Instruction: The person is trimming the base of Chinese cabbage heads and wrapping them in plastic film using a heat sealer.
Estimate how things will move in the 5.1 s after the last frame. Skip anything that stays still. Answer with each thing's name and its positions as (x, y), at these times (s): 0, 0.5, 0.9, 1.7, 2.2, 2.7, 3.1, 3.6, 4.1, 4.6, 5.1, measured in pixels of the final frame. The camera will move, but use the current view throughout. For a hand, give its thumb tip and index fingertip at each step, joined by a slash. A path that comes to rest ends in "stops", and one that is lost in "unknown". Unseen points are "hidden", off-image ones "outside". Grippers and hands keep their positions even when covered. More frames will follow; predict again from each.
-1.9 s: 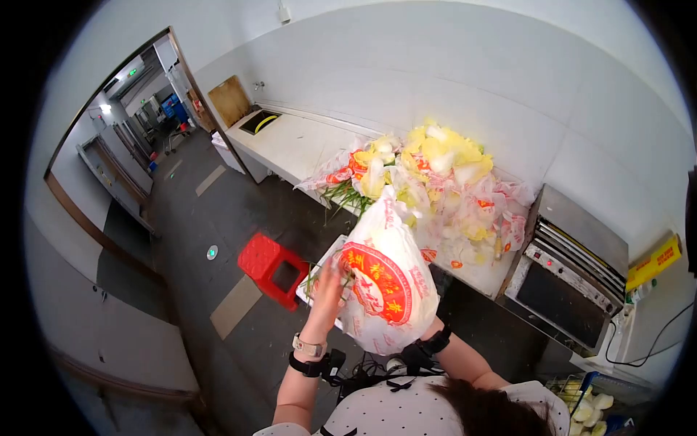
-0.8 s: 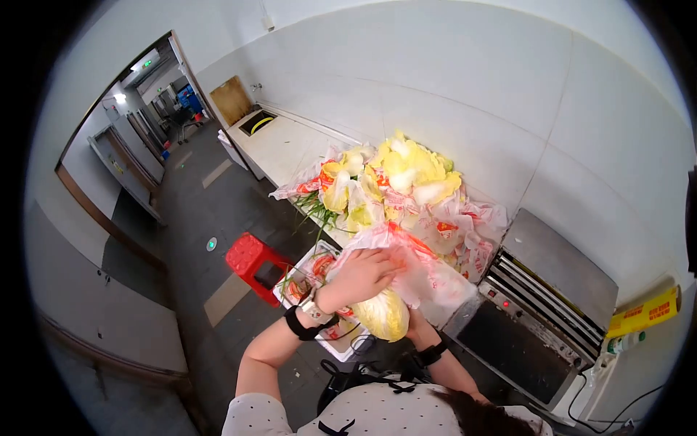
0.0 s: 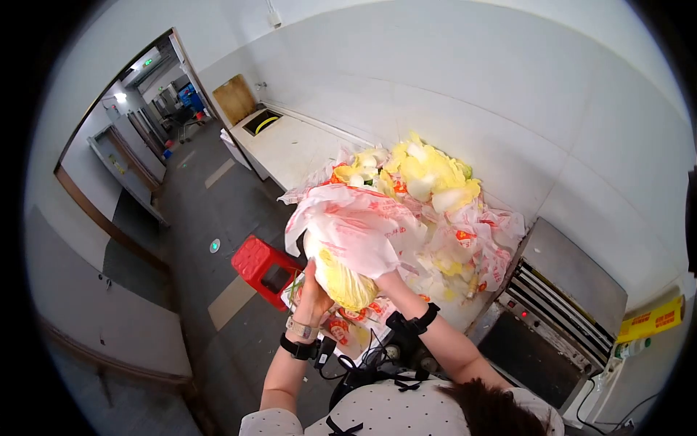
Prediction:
napa cabbage head: (340, 269) (295, 234) (283, 243) (290, 261) (355, 316) (426, 378) (443, 400) (492, 328) (453, 300) (424, 303) (403, 314)
white plastic bag with red print: (354, 223) (345, 156) (380, 190) stops
left hand: (307, 256)/(333, 249) (269, 231)/(294, 222) (255, 239)/(278, 230) (267, 252)/(297, 243) (326, 302)/(373, 295) (402, 356)/(441, 355) (421, 362)/(445, 361) (455, 346)/(474, 319) (404, 309)/(451, 276) (386, 314)/(429, 282) (363, 324)/(404, 282)
right hand: (346, 250)/(346, 231) (342, 159)/(341, 155) (367, 144)/(377, 157) (310, 407)/(305, 427) outside unknown

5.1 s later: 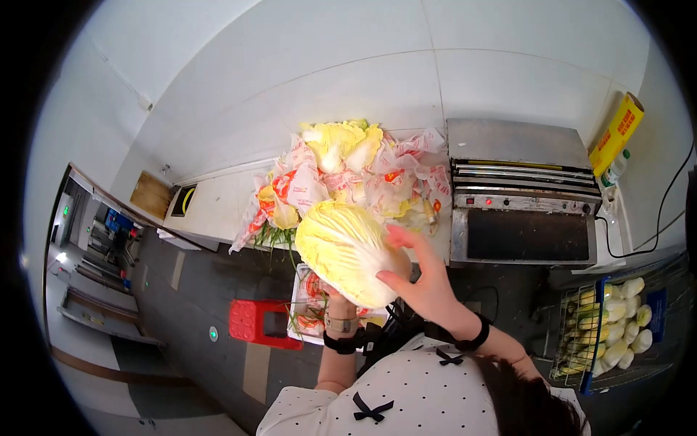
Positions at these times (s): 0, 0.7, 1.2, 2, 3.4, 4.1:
napa cabbage head: (351, 253) (375, 262) (361, 250) (274, 248) (345, 216) (372, 224)
large outer cabbage leaf: hidden (391, 256) (415, 249) (349, 260) (327, 144) (327, 144)
left hand: (326, 286)/(344, 233) (339, 270)/(371, 235) (334, 266)/(357, 238) (251, 263)/(269, 240) (317, 233)/(329, 220) (354, 262)/(363, 232)
right hand: (383, 274)/(390, 231) (406, 244)/(413, 229) (449, 290)/(413, 235) (366, 297)/(359, 277) (350, 254)/(371, 198) (399, 255)/(406, 198)

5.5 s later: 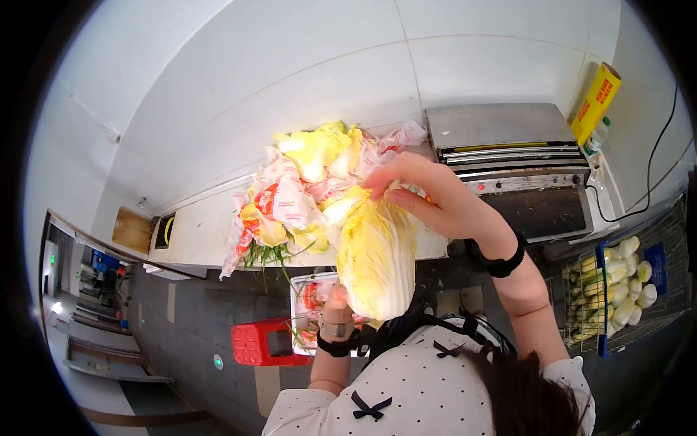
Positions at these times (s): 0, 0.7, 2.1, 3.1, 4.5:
napa cabbage head: (376, 258) (411, 217) (405, 261) (334, 201) (373, 235)
left hand: (358, 288)/(370, 232) (389, 261)/(362, 217) (359, 222)/(356, 194) (300, 235)/(329, 205) (331, 264)/(362, 232)
right hand: (393, 194)/(375, 186) (457, 227)/(408, 203) (431, 229)/(384, 230) (398, 218)/(408, 175) (354, 177)/(357, 172)

